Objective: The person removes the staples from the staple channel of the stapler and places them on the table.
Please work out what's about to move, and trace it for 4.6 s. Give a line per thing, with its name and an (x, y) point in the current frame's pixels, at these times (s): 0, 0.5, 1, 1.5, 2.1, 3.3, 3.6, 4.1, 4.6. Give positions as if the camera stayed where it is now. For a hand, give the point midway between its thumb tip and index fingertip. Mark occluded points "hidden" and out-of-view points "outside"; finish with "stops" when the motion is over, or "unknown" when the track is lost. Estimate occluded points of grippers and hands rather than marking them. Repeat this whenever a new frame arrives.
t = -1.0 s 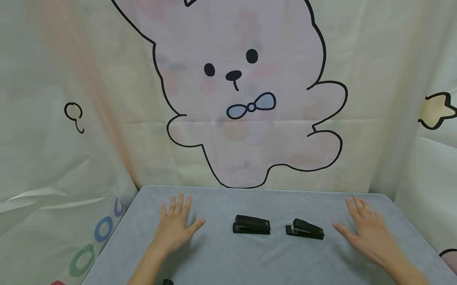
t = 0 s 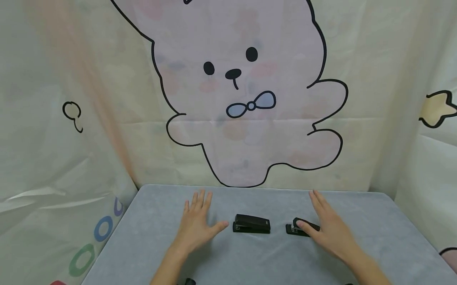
black stapler: (251, 224) (251, 224) (251, 224) (251, 224) (252, 224) (254, 230) (255, 237) (259, 250) (260, 255)
left hand: (221, 208) (231, 211) (234, 213) (239, 217) (243, 223) (244, 233) (245, 241) (248, 253) (249, 258)
right hand: (307, 207) (288, 212) (272, 216) (268, 223) (269, 229) (273, 234) (274, 242) (279, 256) (281, 259)

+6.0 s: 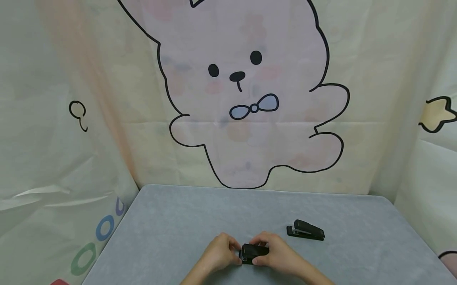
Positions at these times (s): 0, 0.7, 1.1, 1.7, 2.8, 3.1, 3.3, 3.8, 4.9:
black stapler: (257, 253) (257, 253) (259, 256) (264, 256) (270, 258) (274, 258) stops
right hand: (254, 257) (256, 253) (261, 251) (269, 248) (297, 248) (305, 252) (309, 253) (316, 259) (323, 241)

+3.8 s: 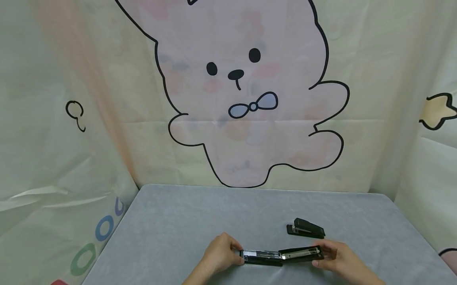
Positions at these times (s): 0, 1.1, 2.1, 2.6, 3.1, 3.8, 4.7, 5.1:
black stapler: (277, 257) (277, 257) (276, 258) (265, 257) (261, 257) (257, 258) (253, 259) (251, 258)
right hand: (316, 258) (323, 240) (286, 243) (273, 254) (263, 261) (258, 260) (256, 256) (253, 257)

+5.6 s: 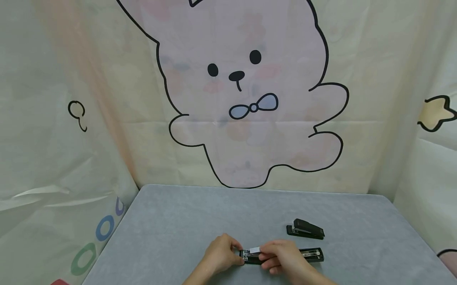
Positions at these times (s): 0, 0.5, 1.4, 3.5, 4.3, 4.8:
black stapler: (257, 259) (275, 258) stops
silver strip of staples: (255, 250) (276, 243) (335, 239) (358, 259) stops
right hand: (263, 251) (285, 246) (348, 241) (369, 256) (336, 253) (322, 256)

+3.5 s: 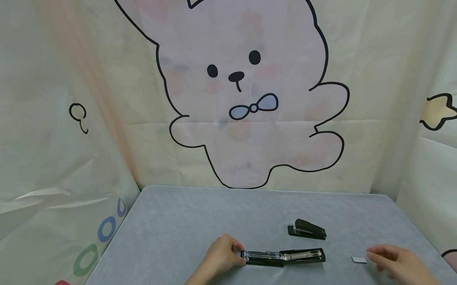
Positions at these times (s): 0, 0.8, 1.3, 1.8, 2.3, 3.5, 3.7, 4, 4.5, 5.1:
black stapler: (278, 258) (279, 258) (279, 258) (279, 258) (277, 259) (240, 235) (231, 234) (219, 228) (205, 225) (199, 226)
left hand: (248, 262) (248, 263) (249, 263) (247, 264) (244, 265) (211, 240) (202, 236) (191, 231) (177, 227) (173, 226)
right hand: (371, 256) (338, 254) (324, 256) (319, 257) (319, 258) (272, 234) (262, 233) (249, 228) (232, 227) (227, 229)

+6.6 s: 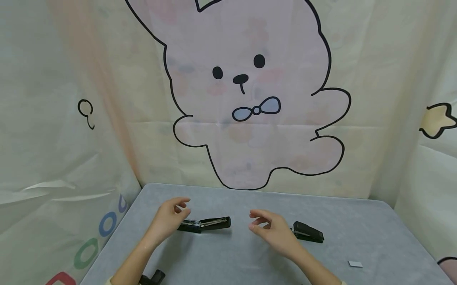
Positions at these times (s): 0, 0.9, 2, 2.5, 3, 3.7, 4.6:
black stapler: (307, 233) (307, 233) (307, 233) (307, 233) (309, 232) (307, 231) (303, 241)
left hand: (192, 207) (250, 214) (289, 222) (299, 227) (304, 230) (302, 229) (294, 239)
right hand: (252, 220) (306, 229) (326, 232) (324, 236) (324, 238) (323, 238) (317, 248)

